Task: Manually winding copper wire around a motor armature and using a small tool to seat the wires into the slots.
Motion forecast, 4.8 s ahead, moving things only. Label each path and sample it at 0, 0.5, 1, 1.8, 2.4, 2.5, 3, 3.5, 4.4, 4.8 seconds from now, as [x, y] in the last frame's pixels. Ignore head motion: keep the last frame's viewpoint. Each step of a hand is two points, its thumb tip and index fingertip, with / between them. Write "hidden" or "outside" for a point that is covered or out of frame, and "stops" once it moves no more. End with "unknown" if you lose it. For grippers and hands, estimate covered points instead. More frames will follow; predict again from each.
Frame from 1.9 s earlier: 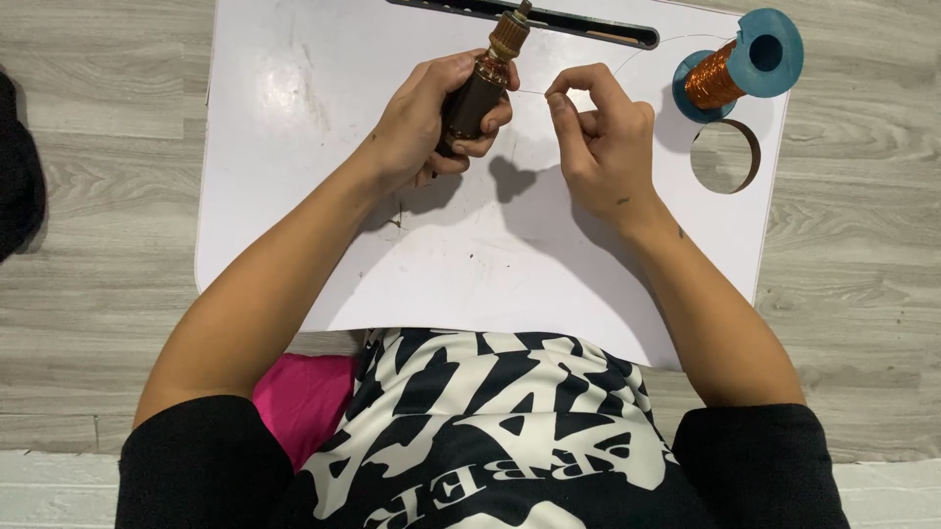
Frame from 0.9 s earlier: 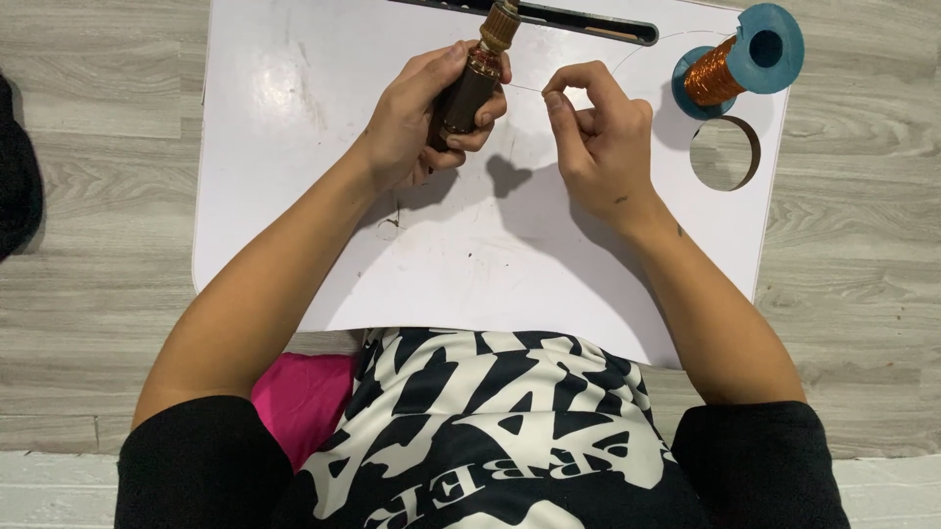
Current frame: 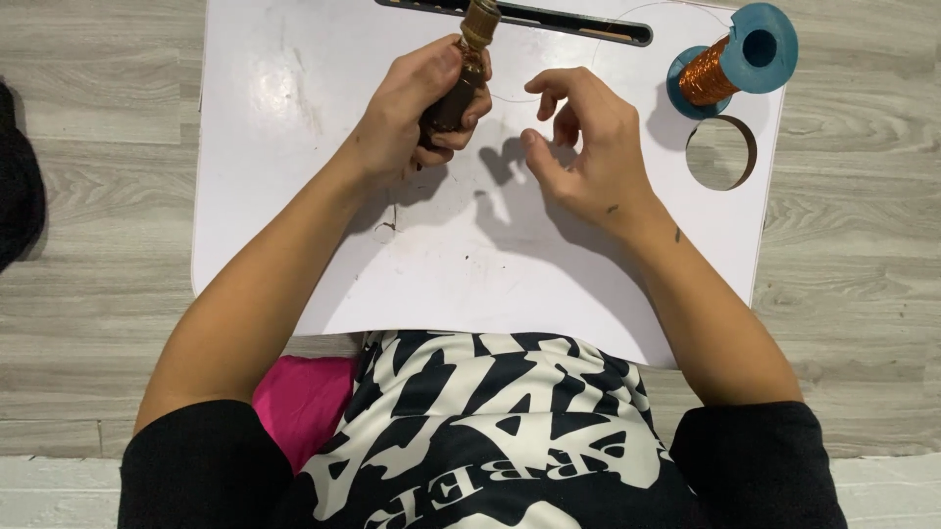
brown motor armature: [462, 81] [475, 96] [486, 106] [489, 113] [496, 111] [493, 110] [495, 112] [492, 113] [487, 114] [488, 123]
thin copper wire strand: [518, 100] [513, 117] [521, 110] [512, 122] [521, 116] [524, 111] [514, 118] [508, 117] [509, 126] [511, 129]
left hand: [454, 52]/[484, 77] [472, 67]/[495, 84] [478, 74]/[496, 105] [479, 80]/[491, 97] [490, 81]/[493, 106] [488, 77]/[504, 109] [499, 77]/[513, 123] [501, 80]/[518, 86] [500, 145]/[516, 93] [503, 143]/[521, 109]
right hand: [531, 139]/[529, 91] [515, 138]/[515, 112] [531, 115]/[527, 90] [510, 132]/[514, 113] [517, 125]/[523, 119] [526, 118]/[532, 111] [521, 125]/[517, 120] [516, 124]/[512, 121] [501, 127]/[540, 109] [506, 137]/[542, 116]

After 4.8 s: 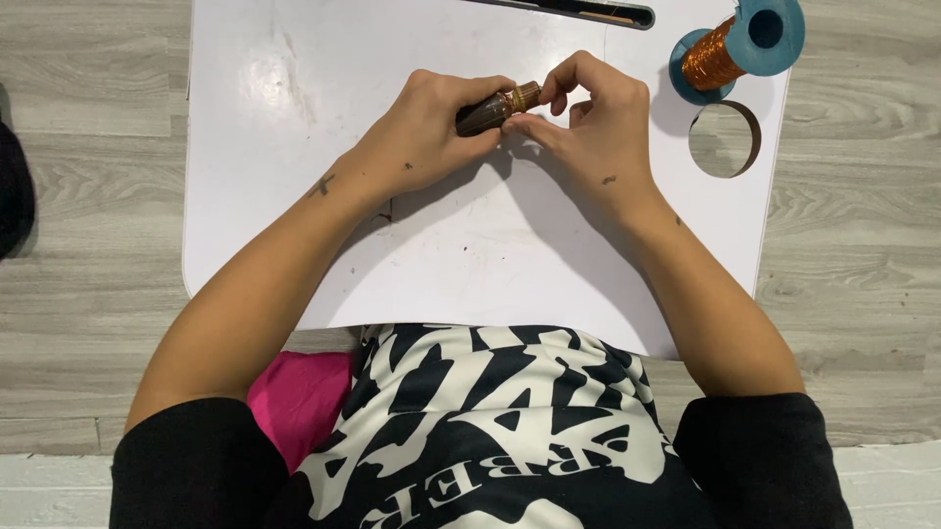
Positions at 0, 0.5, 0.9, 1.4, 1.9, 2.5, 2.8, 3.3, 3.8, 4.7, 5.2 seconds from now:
brown motor armature: [487, 112] [482, 95] [484, 91] [490, 84] [490, 85] [484, 89] [483, 88] [487, 83] [485, 84] [486, 73] [490, 80]
thin copper wire strand: [510, 118] [504, 110] [505, 109] [507, 103] [503, 109] [509, 104] [511, 100] [513, 97] [516, 93] [515, 88] [515, 85]
left hand: [502, 132]/[520, 98] [500, 124]/[517, 82] [500, 118]/[520, 81] [501, 106]/[521, 68] [502, 93]/[520, 57] [492, 81]/[519, 61] [489, 76]/[516, 71] [489, 68]/[528, 60] [485, 64]/[520, 62] [490, 50]/[514, 43] [494, 45]/[526, 50]
right hand: [505, 126]/[542, 104] [511, 126]/[509, 101] [512, 122]/[509, 104] [513, 114]/[514, 99] [510, 118]/[511, 106] [511, 109]/[518, 105] [513, 103]/[520, 99] [516, 102]/[523, 103] [517, 96]/[526, 101] [521, 102]/[523, 95] [516, 88]/[521, 89]

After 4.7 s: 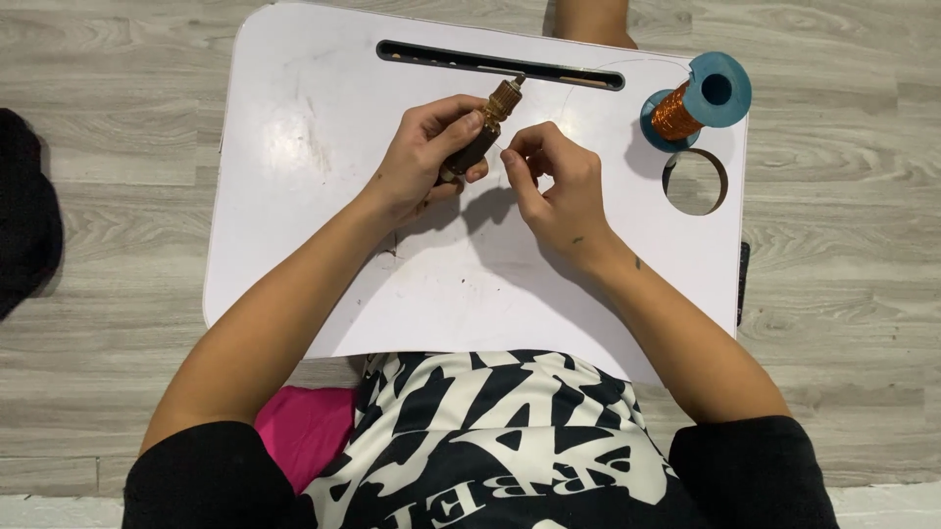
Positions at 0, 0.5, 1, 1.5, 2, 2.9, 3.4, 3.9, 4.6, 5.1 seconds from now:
left hand: [481, 120]/[501, 114] [484, 117]/[511, 119] [484, 122]/[511, 121] [480, 124]/[506, 123] [469, 112]/[490, 126] [464, 111]/[489, 104] stops
right hand: [509, 161]/[510, 156] [504, 150]/[508, 151] [512, 142]/[511, 140] [513, 143]/[506, 142] [510, 152]/[512, 150] [493, 154]/[492, 143] [502, 150]/[504, 146] [502, 149]/[503, 146] [504, 152]/[505, 146] [499, 155]/[499, 152]

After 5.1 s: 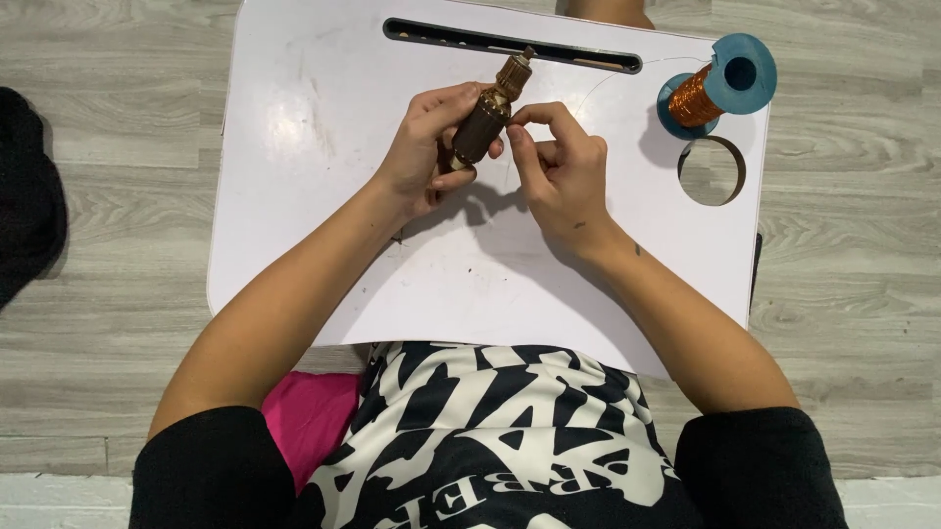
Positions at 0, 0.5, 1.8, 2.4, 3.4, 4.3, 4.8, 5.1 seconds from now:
brown motor armature: [484, 121] [487, 125] [502, 115] [501, 115] [501, 109] stops
thin copper wire strand: [509, 125] [512, 124] [523, 120] [525, 118] [522, 112] [526, 105] stops
left hand: [472, 90]/[507, 94] [478, 92]/[485, 86] [505, 116]/[505, 101] [510, 116]/[506, 103] [504, 110]/[506, 103] [504, 104]/[525, 89] [505, 97]/[522, 93] [489, 87]/[519, 88]
right hand: [512, 134]/[512, 131] [511, 140]/[512, 127] [515, 127]/[515, 124] [518, 127]/[515, 125] [516, 125]/[512, 120] [518, 114]/[517, 107] [516, 109]/[514, 106] [510, 115]/[509, 110]

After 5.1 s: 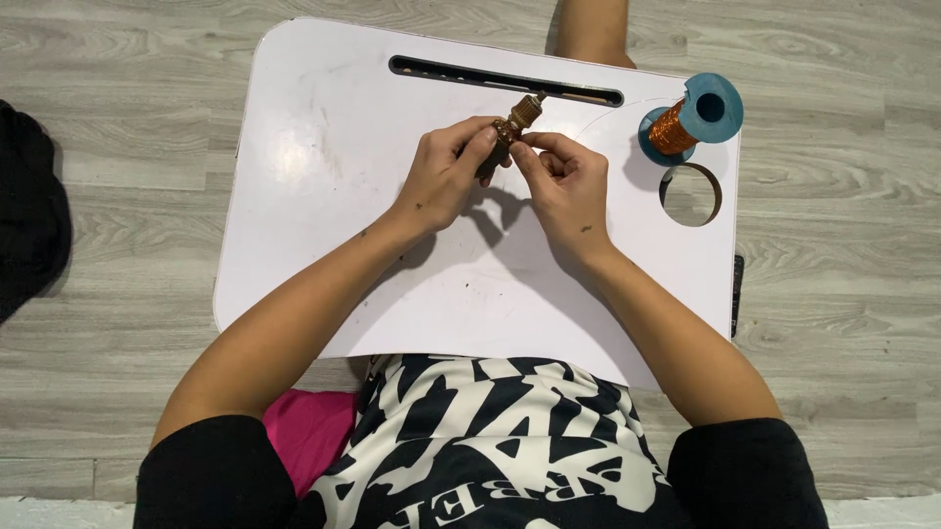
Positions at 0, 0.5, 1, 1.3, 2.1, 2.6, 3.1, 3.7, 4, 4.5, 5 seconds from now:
left hand: [491, 125]/[517, 127] [494, 131]/[512, 114] [490, 127]/[511, 134] [494, 124]/[513, 127] [493, 132]/[517, 139] [492, 134]/[505, 138] [504, 139]/[522, 135] [500, 138]/[526, 143] [491, 134]/[520, 146] [493, 140]/[522, 156] [485, 135]/[512, 151]
right hand: [510, 149]/[508, 145] [516, 149]/[514, 143] [516, 147]/[514, 140] [515, 149]/[513, 145] [520, 147]/[513, 144] [521, 157]/[517, 148] [523, 156]/[519, 150] [525, 153]/[524, 148] [523, 155]/[519, 151] [525, 160]/[528, 147] [529, 160]/[530, 154]

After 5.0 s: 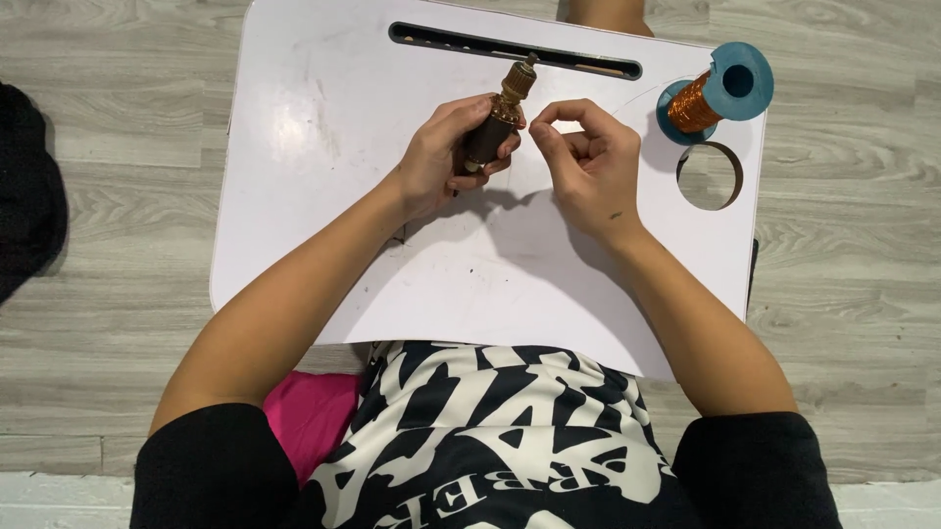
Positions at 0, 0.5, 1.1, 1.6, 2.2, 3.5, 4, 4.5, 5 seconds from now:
left hand: [488, 104]/[517, 122] [482, 96]/[515, 113] [493, 99]/[513, 127] [479, 92]/[511, 111] [476, 98]/[507, 113] [489, 100]/[507, 106] [477, 89]/[510, 111] [489, 99]/[511, 109] [491, 98]/[516, 108]
right hand: [536, 133]/[537, 126] [537, 133]/[538, 129] [518, 134]/[525, 134] [532, 129]/[546, 140] [536, 123]/[550, 137] [538, 123]/[554, 135] [537, 123]/[553, 136] [539, 125]/[555, 140] [535, 129]/[552, 143]

